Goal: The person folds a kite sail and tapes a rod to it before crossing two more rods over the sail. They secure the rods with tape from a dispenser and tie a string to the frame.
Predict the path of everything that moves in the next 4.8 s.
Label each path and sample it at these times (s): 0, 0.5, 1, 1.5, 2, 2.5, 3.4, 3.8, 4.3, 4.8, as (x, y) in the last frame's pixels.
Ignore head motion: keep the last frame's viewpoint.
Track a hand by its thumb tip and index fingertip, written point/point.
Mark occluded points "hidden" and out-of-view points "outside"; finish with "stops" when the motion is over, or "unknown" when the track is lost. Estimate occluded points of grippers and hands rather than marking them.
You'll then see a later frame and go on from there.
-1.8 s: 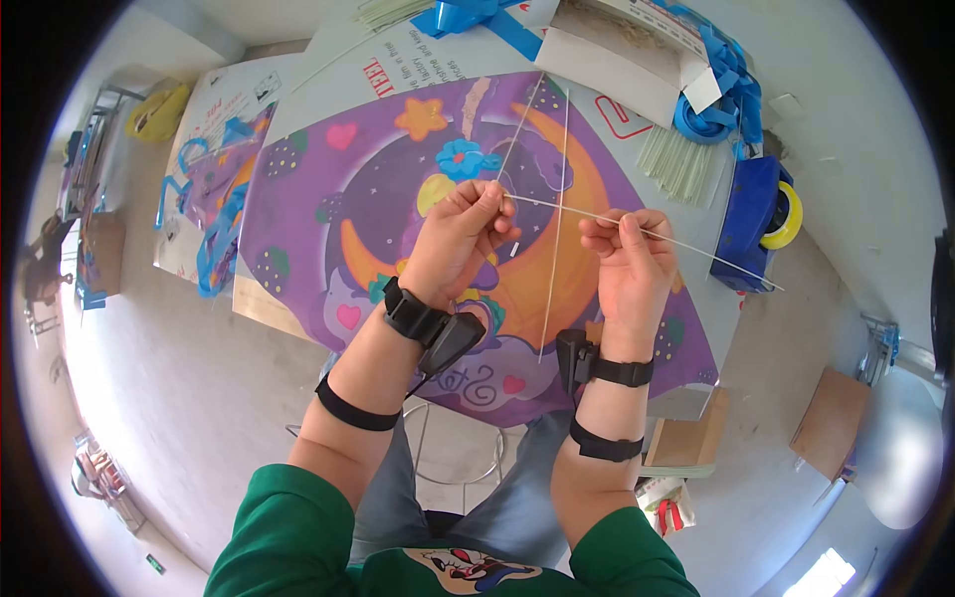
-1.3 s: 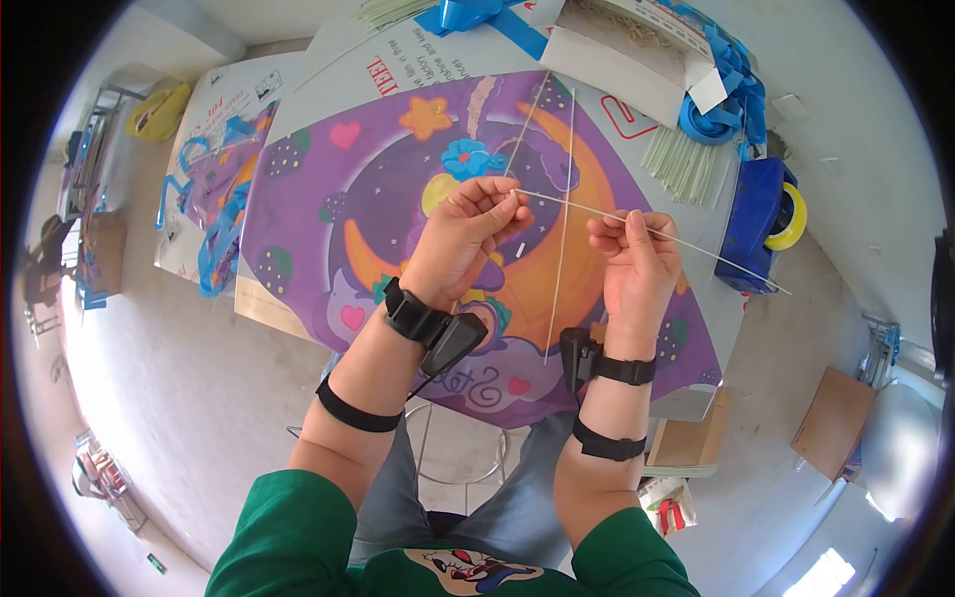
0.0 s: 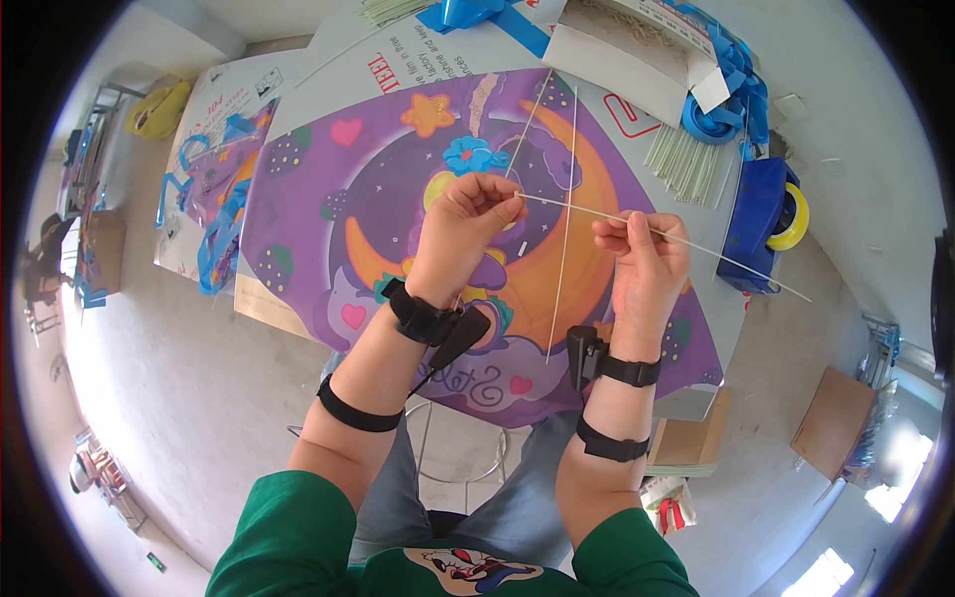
thin white kite rod: (657, 231) (659, 239) (657, 236) (656, 240) (653, 240) (612, 239) (576, 221) (575, 189) (399, 164) (401, 166)
small white rod connector: (516, 194) (518, 203) (518, 200) (522, 203) (520, 201) (546, 222) (518, 199) (468, 161) (433, 152) (431, 152)
left hand: (514, 202)/(513, 194) (516, 208)/(508, 184) (510, 203)/(513, 199) (512, 203)/(517, 203) (512, 203)/(516, 202) (532, 223)/(537, 216) (504, 191)/(515, 195) (458, 162)/(468, 168) (436, 160)/(449, 161) (523, 233)/(512, 220)
right hand: (641, 214)/(636, 219) (641, 225)/(637, 229) (641, 227)/(636, 225) (648, 226)/(636, 233) (640, 227)/(632, 234) (600, 219)/(580, 240) (589, 219)/(573, 232) (702, 230)/(688, 223) (566, 236)/(584, 234) (567, 268)/(572, 267)

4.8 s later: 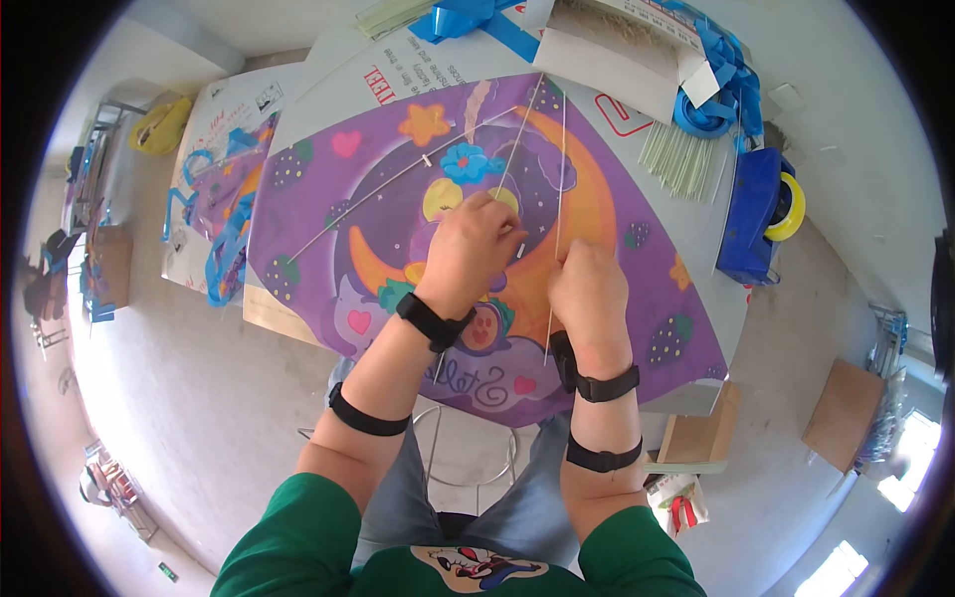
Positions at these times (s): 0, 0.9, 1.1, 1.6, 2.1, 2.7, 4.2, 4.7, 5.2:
thin white kite rod: (560, 224) (576, 224) (651, 195) (662, 218) (655, 218) (656, 217) (655, 220) stops
small white rod connector: (519, 249) (534, 232) (519, 199) (509, 192) (505, 188) (505, 189) (506, 191) stops
left hand: (520, 235)/(509, 223) (525, 236)/(516, 229) (520, 211)/(514, 207) (508, 199)/(510, 188) (502, 194)/(507, 186) (505, 197)/(506, 187) (505, 198)/(507, 190) stops
right hand: (565, 267)/(570, 266) (581, 263)/(584, 265) (612, 231)/(617, 230) (659, 213)/(657, 207) (643, 212)/(641, 207) stops

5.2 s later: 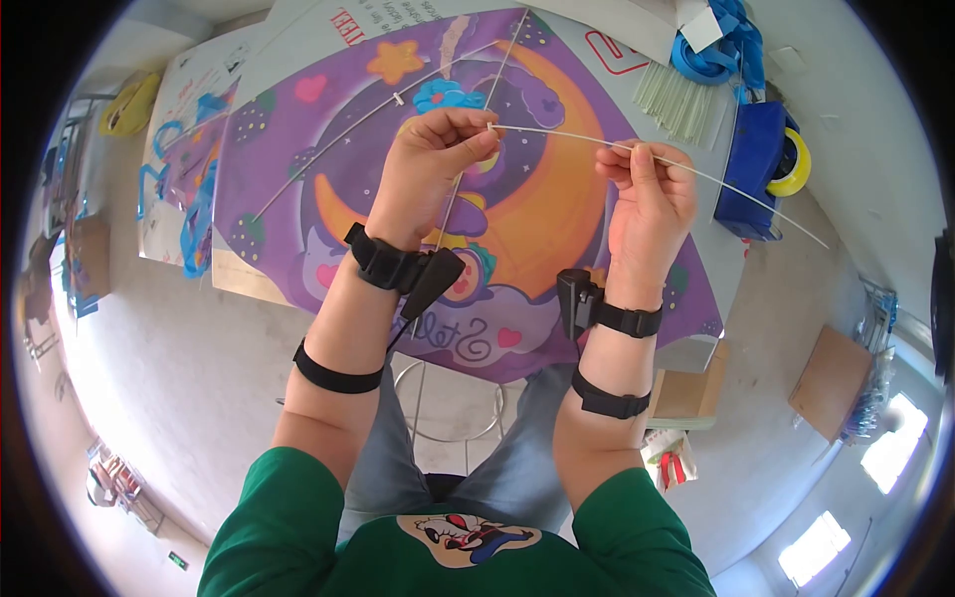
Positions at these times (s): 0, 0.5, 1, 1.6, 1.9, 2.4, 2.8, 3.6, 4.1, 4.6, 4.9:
thin white kite rod: (664, 160) (678, 171) (667, 170) (624, 162) (592, 144) (529, 128) (497, 122) (671, 225) (683, 229) stops
small white rod connector: (491, 127) (491, 129) (492, 125) (482, 118) (464, 106) (485, 117) (521, 132) (680, 245) (680, 240) (679, 233) (676, 229)
left hand: (488, 135)/(493, 123) (491, 139)/(491, 125) (490, 135)/(491, 120) (472, 123)/(481, 124) (454, 113)/(462, 115) (473, 121)/(482, 123) (511, 137)/(517, 138) (652, 238)/(667, 222) (675, 237)/(684, 231) (671, 236)/(684, 232) (668, 233)/(679, 225)
right hand: (645, 149)/(644, 145) (638, 153)/(642, 152) (637, 153)/(632, 157) (615, 147)/(605, 161) (637, 145)/(623, 146) (631, 148)/(617, 154) (635, 186)/(628, 185) (704, 298)/(705, 298) (706, 301)/(707, 301) stops

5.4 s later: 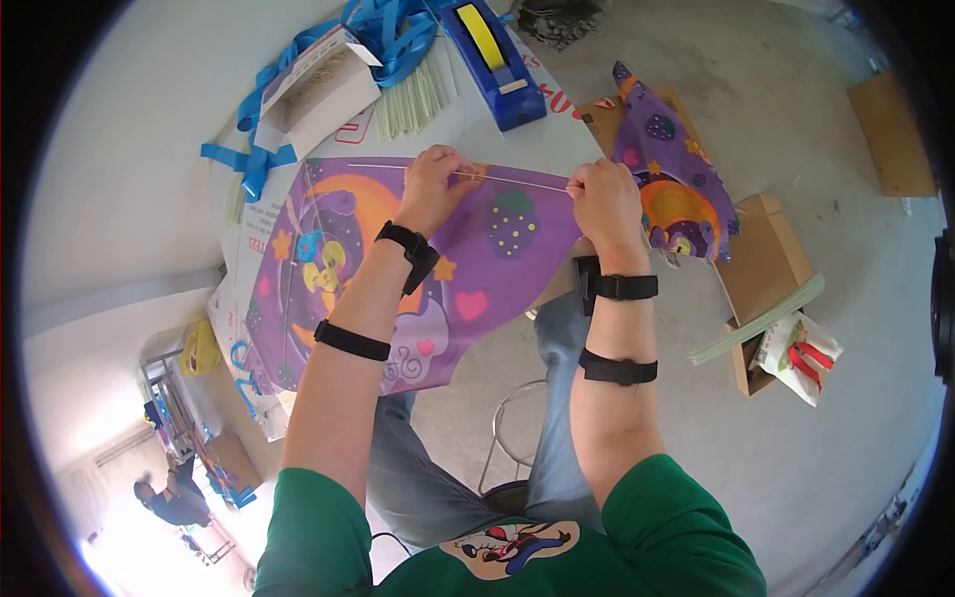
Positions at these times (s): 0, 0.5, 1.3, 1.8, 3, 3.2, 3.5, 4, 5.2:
thin white kite rod: (470, 175) (470, 174) (477, 174) (477, 173) (493, 175) stops
right hand: (577, 190)/(576, 190) (578, 189)/(581, 191) (592, 191)/(589, 192) (600, 195)/(595, 197) (612, 196)/(614, 191) (629, 191)/(633, 180) (622, 196)/(630, 185) (621, 189)/(628, 180) (621, 177)/(628, 171)

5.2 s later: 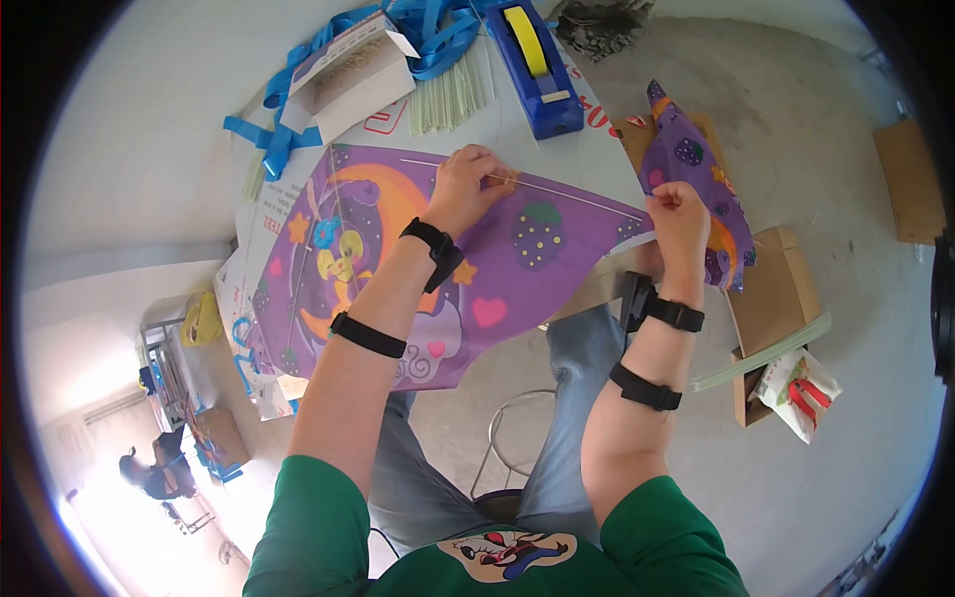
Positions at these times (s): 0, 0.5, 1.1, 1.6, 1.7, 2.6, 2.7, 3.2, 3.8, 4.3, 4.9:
thin white kite rod: (295, 261) (295, 261) (281, 261) (302, 264) (302, 264) (542, 321) (569, 335) (579, 343) (585, 342) (584, 330) (588, 319)
thin white kite rod: (522, 182) (522, 182) (494, 171) stops
strip of clear tape: hidden hidden hidden (563, 92) (558, 94) (593, 332) (593, 380) (598, 424) stops
left hand: (509, 192)/(509, 178) (504, 189)/(502, 174) (295, 283)/(290, 283) (303, 295)/(298, 298) (302, 296)/(298, 300) (556, 333)/(565, 324) (583, 331)/(589, 322) (592, 304)/(594, 297) stops
right hand: (651, 200)/(658, 195) (649, 196)/(657, 192) (638, 156)/(643, 146) (564, 90)/(574, 89) (550, 88)/(558, 90) (614, 311)/(613, 317) (616, 364)/(613, 370) (615, 411)/(617, 423) (613, 419)/(616, 430) stops

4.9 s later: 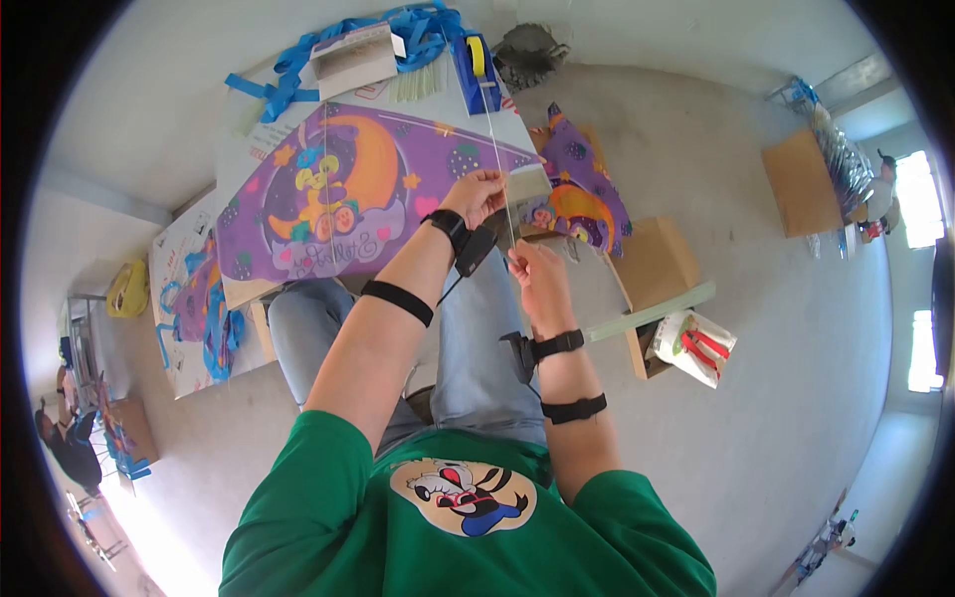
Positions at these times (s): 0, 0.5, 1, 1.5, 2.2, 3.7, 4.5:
thin white kite rod: (500, 167) (325, 160) (294, 169) (299, 159) stops
blue tape dispenser with yellow roll: (477, 72) (477, 72) (477, 72) (476, 64) hidden (473, 49) (473, 49)
strip of clear tape: (512, 252) (534, 225) (529, 248) (540, 230) (551, 222) (528, 204) (568, 205)
left hand: (502, 178)/(504, 177) (352, 188)/(349, 189) (289, 198)/(286, 196) (499, 84)/(494, 62) unknown
right hand: (521, 245)/(522, 250) (542, 229)/(540, 232) (553, 234)/(553, 233) (547, 244)/(546, 244) (551, 238)/(552, 239) (535, 209)/(535, 214) (569, 221)/(570, 217)

